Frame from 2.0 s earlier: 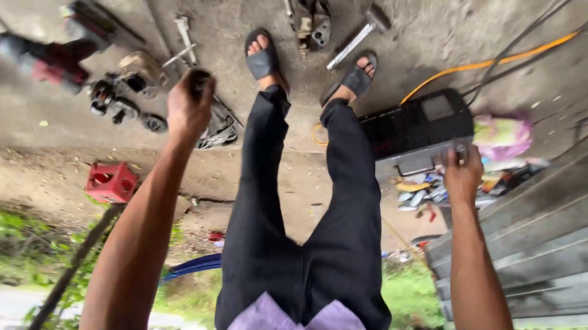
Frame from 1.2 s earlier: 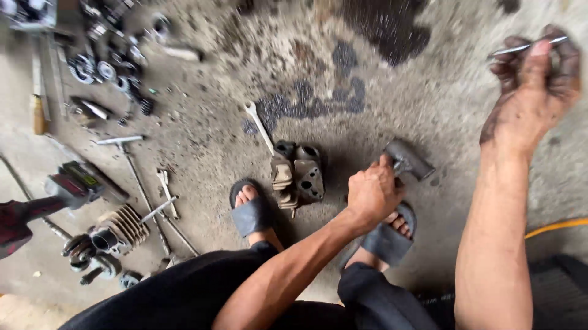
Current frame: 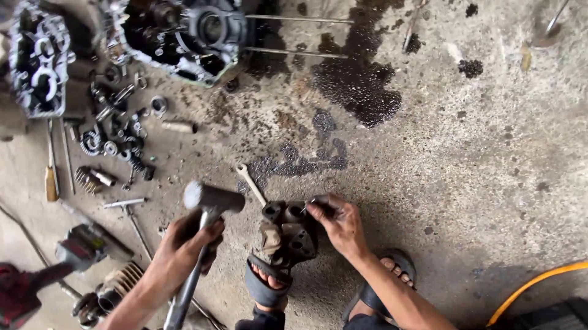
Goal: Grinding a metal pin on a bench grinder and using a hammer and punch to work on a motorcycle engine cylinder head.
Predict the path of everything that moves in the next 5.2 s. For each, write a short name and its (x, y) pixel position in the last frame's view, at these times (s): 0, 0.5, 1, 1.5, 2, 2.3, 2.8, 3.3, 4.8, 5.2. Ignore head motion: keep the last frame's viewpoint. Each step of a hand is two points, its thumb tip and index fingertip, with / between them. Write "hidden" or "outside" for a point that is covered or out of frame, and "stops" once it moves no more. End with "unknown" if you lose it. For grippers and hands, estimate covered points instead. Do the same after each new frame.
steel hammer: (204, 234) (195, 271) (193, 272) (198, 266) (208, 256) (215, 240) (253, 218) (248, 221) (239, 224) (224, 216)
thin metal pin punch: (310, 205) (305, 204) (302, 203) (299, 207) (299, 207) (304, 204) (303, 212) (317, 226) (277, 209) (266, 202)
left hand: (214, 229)/(224, 225) (205, 274)/(205, 275) (205, 277)/(203, 273) (212, 270)/(208, 268) (220, 257)/(221, 265) (231, 242)/(224, 257) (279, 226)/(270, 218) (269, 222)/(266, 210) (264, 229)/(249, 208) (241, 211)/(230, 206)
right hand: (310, 210)/(308, 209) (309, 208)/(308, 205) (300, 208)/(300, 202) (299, 212)/(297, 203) (299, 213)/(296, 208) (304, 210)/(303, 202) (304, 211)/(305, 208) (326, 230)/(321, 228) (271, 224)/(272, 223) (266, 206)/(272, 202)

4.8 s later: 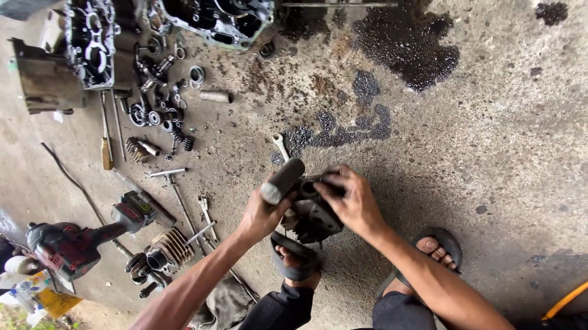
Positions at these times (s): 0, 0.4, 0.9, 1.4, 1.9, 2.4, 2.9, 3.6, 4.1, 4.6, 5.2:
steel hammer: (277, 195) (262, 187) (275, 152) (276, 160) (266, 150) (273, 159) (264, 138) (256, 147) (257, 168) (248, 154) (254, 168)
thin metal pin punch: (317, 181) (305, 175) (305, 174) (302, 176) (298, 176) (295, 175) (298, 176) (291, 181) stops
left hand: (302, 202)/(287, 181) (280, 182)/(268, 178) (291, 145)/(288, 148) (288, 155)/(287, 160) (278, 140)/(275, 150) (283, 156)/(282, 158) (278, 130)/(280, 136) (268, 141)/(267, 147) (268, 162)/(270, 169) (259, 149)/(261, 156) (261, 164)/(264, 166)
right hand: (310, 195)/(311, 194) (305, 179)/(310, 176) (305, 180)/(311, 179) (299, 180)/(306, 176) (299, 177)/(307, 179) (294, 177)/(307, 178) (301, 178)/(307, 179) (294, 184)/(300, 177) (289, 188)/(296, 181) (289, 186)/(298, 179) (294, 188)/(303, 179)

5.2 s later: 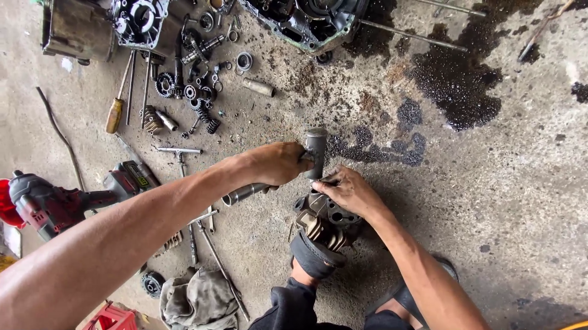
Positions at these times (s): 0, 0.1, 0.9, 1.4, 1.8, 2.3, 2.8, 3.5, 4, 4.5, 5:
steel hammer: (292, 165) (292, 159) (292, 160) (291, 168) (282, 171) (283, 157) (282, 173) (282, 177) (278, 161) (274, 157) (265, 167)
left hand: (304, 163)/(300, 166) (305, 158)/(300, 160) (304, 158)/(298, 161) (306, 163)/(301, 171) (295, 171)/(291, 175) (295, 151)/(292, 160) (296, 171)/(294, 174) (296, 170)/(291, 179) (293, 157)/(288, 168) (285, 148)/(282, 158) (272, 162)/(275, 165)
right hand: (321, 193)/(328, 186) (321, 192)/(328, 184) (318, 190)/(322, 190) (315, 191)/(323, 192) (317, 196)/(324, 197) (314, 191)/(322, 192) (316, 192)/(323, 190) (314, 191)/(322, 192) (317, 188)/(322, 185) (321, 188)/(322, 187) (325, 222)/(344, 175)

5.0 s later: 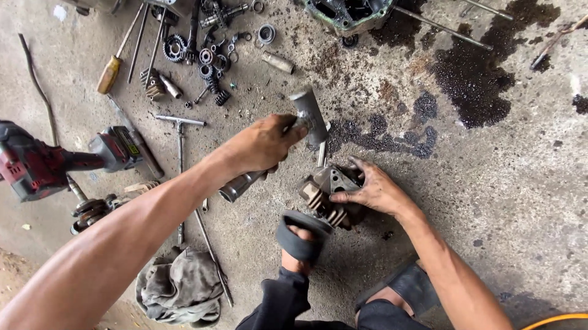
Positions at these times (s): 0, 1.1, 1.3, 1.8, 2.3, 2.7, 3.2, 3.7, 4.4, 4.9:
steel hammer: (288, 136) (189, 179) (197, 207) (318, 260) (391, 276) (379, 261) (372, 240) (388, 244) (339, 254) (374, 248)
finned cylinder head: (334, 195) (332, 213) (366, 194) (394, 176) (386, 179) stops
left hand: (299, 130)/(296, 136) (270, 213)/(267, 193) (289, 245)/(285, 199) (328, 249)/(320, 207) (331, 247)/(331, 199) (329, 245)/(328, 197) (337, 239)/(331, 196) (337, 243)/(331, 198) (311, 264)/(310, 215) (325, 245)/(322, 197)
right hand: (333, 203)/(352, 161) (336, 243)/(355, 190) (362, 232)/(396, 190) (378, 213)/(439, 175) (369, 214)/(417, 175) (369, 214)/(416, 177) (374, 218)/(420, 181) (370, 220)/(412, 185) (368, 219)/(412, 185) (371, 218)/(418, 191)

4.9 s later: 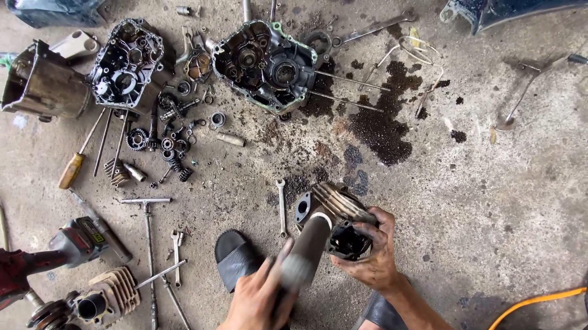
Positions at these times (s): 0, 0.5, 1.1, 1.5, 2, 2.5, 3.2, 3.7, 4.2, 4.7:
steel hammer: (297, 268) (301, 261) (292, 257) (260, 244) (319, 269) (298, 255) stops
finned cylinder head: (334, 222) (335, 223) (339, 226) (384, 215) (454, 218) (459, 221) stops
small engine valve: hidden hidden hidden (337, 208) (337, 208) (330, 214) (416, 252) (423, 260) (419, 264) (417, 261)
left hand: (295, 289)/(285, 246) (302, 278)/(290, 238) (297, 279)/(286, 244) (278, 267)/(267, 238) (316, 282)/(316, 276) (340, 217)/(340, 210) (397, 264)/(400, 243) (409, 270)/(407, 255) (405, 269)/(404, 256) (410, 267)/(410, 254)
right hand: (332, 255)/(358, 225) (332, 262)/(355, 228) (335, 263)/(375, 242) (383, 237)/(431, 201) (436, 227)/(497, 217) (428, 235)/(488, 222) (415, 266)/(409, 258) (424, 276)/(417, 266) (418, 279)/(414, 270) (423, 276)/(415, 267)

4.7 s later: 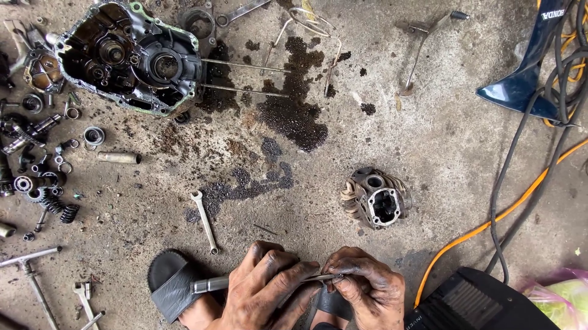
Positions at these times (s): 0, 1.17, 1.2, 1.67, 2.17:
small engine valve: (322, 277) (320, 263) (319, 263) (322, 270) (321, 261)
left hand: (317, 286)/(318, 266) (301, 276)/(305, 247) (301, 276)/(306, 249) (307, 280)/(311, 256) (305, 277)/(305, 251)
right hand: (339, 281)/(332, 271) (350, 278)/(347, 269) (352, 280)/(346, 270) (349, 294)/(355, 283) (357, 269)/(351, 262)

